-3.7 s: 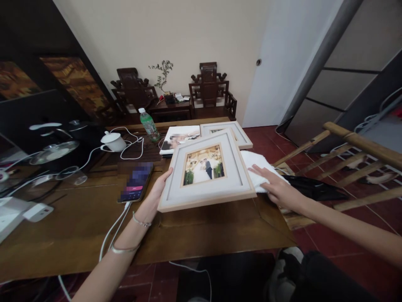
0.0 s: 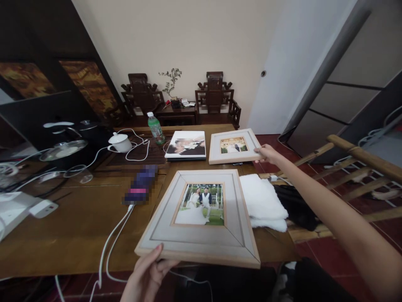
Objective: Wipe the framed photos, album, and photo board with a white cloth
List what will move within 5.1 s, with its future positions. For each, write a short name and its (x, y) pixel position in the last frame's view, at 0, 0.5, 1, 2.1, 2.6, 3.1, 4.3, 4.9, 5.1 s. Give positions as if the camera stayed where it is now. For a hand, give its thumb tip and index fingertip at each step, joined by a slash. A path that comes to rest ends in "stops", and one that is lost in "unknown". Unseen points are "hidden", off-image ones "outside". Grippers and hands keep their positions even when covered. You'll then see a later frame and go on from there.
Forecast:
wooden frame with green garden wedding photo: (201, 205) (201, 203) (200, 198) (196, 193) (199, 193) (211, 189) stops
white cloth: (263, 200) (263, 200) (263, 200) (256, 195) (262, 184) (267, 166) (239, 181) stops
left hand: (169, 249)/(167, 237) (169, 245)/(168, 234) (166, 238)/(165, 226) (163, 232)/(162, 222) (168, 229)/(166, 220) (187, 220)/(188, 215) (184, 189)/(197, 175) (188, 189)/(197, 177) (185, 187)/(196, 175)

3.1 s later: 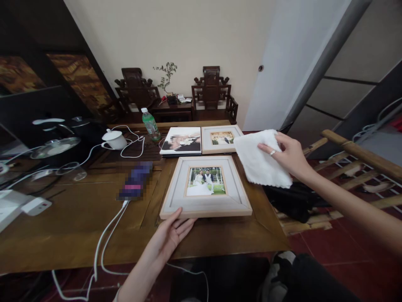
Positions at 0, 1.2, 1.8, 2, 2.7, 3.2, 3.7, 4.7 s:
white cloth: (262, 159) (234, 174) (235, 174) (234, 173) (222, 159) (206, 155) (239, 166) (228, 162)
left hand: (183, 212)/(184, 208) (181, 184)/(193, 170) (184, 183)/(193, 172) (181, 181)/(193, 169) (185, 181)/(191, 171) (182, 184)/(193, 173) (182, 184)/(192, 173) (187, 180)/(192, 171)
right hand: (261, 145)/(268, 150) (234, 189)/(220, 186) (235, 190)/(221, 187) (235, 188)/(221, 185) (220, 171)/(209, 170) (203, 165)/(195, 166) (240, 177)/(226, 178) (227, 174)/(214, 172)

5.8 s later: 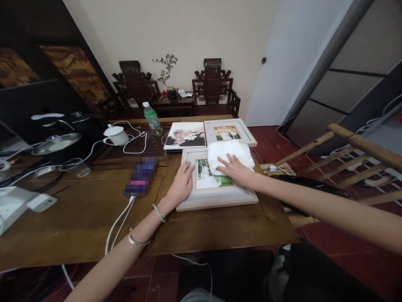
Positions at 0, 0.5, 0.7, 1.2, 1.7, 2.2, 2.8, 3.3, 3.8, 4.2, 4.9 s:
white cloth: (230, 158) (235, 191) (232, 166) (230, 164) (230, 181) (230, 160) (224, 175) (223, 163) (221, 193) (207, 158) (244, 148)
left hand: (191, 175)/(196, 167) (192, 175)/(197, 166) (194, 174)/(197, 166) (193, 174)/(197, 166) (194, 175)/(197, 166) (194, 175)/(197, 166) (191, 176)/(197, 166) (191, 175)/(197, 166) (194, 170)/(196, 163) (192, 169)/(192, 159) (187, 178)/(192, 163)
right hand: (234, 170)/(217, 168) (246, 214)/(216, 204) (241, 182)/(218, 177) (235, 181)/(216, 176) (239, 199)/(214, 193) (232, 176)/(215, 171) (229, 194)/(208, 191) (227, 179)/(209, 177) (226, 217)/(204, 213) (198, 175)/(194, 171) (242, 160)/(231, 160)

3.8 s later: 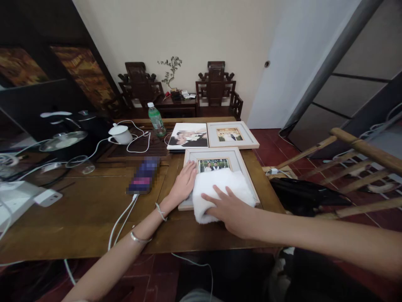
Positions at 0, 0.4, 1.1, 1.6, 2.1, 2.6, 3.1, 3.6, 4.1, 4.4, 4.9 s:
white cloth: (222, 194) (209, 159) (246, 150) (255, 180) (246, 158) (248, 186) (215, 182) (251, 178) (233, 151) (241, 178) (233, 163)
left hand: (195, 170)/(198, 164) (194, 170)/(194, 159) (189, 179)/(194, 164) (188, 179)/(196, 164) (188, 180)/(196, 165) (192, 175)/(196, 165) (194, 171)/(195, 163) (197, 175)/(198, 167) stops
right hand: (227, 218)/(204, 213) (199, 175)/(195, 172) (243, 162)/(232, 162) (255, 197)/(239, 196) (242, 171)/(231, 170) (239, 206)/(229, 203) (213, 203)/(200, 202) (255, 191)/(238, 194) (235, 162)/(221, 162) (244, 200)/(228, 194) (238, 179)/(219, 173)

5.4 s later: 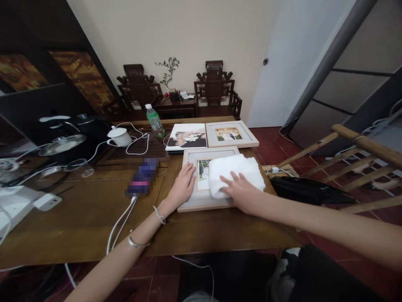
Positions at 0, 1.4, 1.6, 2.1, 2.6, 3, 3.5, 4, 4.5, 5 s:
white cloth: (235, 175) (232, 185) (228, 159) (236, 181) (224, 161) (225, 167) (214, 180) (209, 148) (245, 151) (252, 168)
left hand: (196, 176)/(197, 168) (196, 176)/(197, 167) (196, 176)/(197, 167) (196, 176)/(196, 167) (194, 175)/(196, 167) (194, 176)/(197, 167) (191, 170)/(193, 161) (193, 177)/(193, 162) (189, 181)/(196, 166) (189, 180)/(196, 167)
right hand: (236, 198)/(220, 189) (237, 208)/(215, 201) (236, 172)/(217, 172) (239, 201)/(220, 196) (227, 174)/(210, 171) (226, 184)/(210, 179) (212, 204)/(200, 200) (204, 161)/(201, 161) (244, 161)/(234, 164) (250, 181)/(237, 182)

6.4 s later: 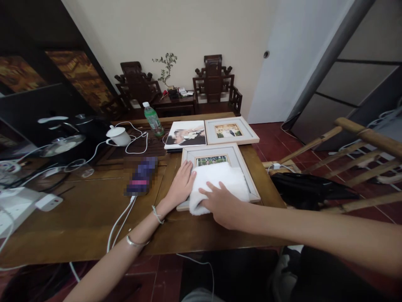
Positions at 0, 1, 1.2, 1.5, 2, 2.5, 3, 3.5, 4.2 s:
white cloth: (218, 186) (210, 172) (208, 155) (218, 145) (227, 195) (233, 139) (243, 180) (230, 151) (235, 192)
left hand: (195, 173)/(194, 164) (188, 168)/(189, 159) (194, 172)/(190, 160) (193, 174)/(193, 164) (189, 179)/(195, 166) stops
right hand: (214, 209)/(203, 205) (202, 192)/(197, 189) (202, 169)/(196, 168) (214, 158)/(205, 156) (235, 211)/(214, 217) (233, 149)/(222, 150) (240, 199)/(227, 197) (234, 162)/(218, 162) (241, 210)/(222, 214)

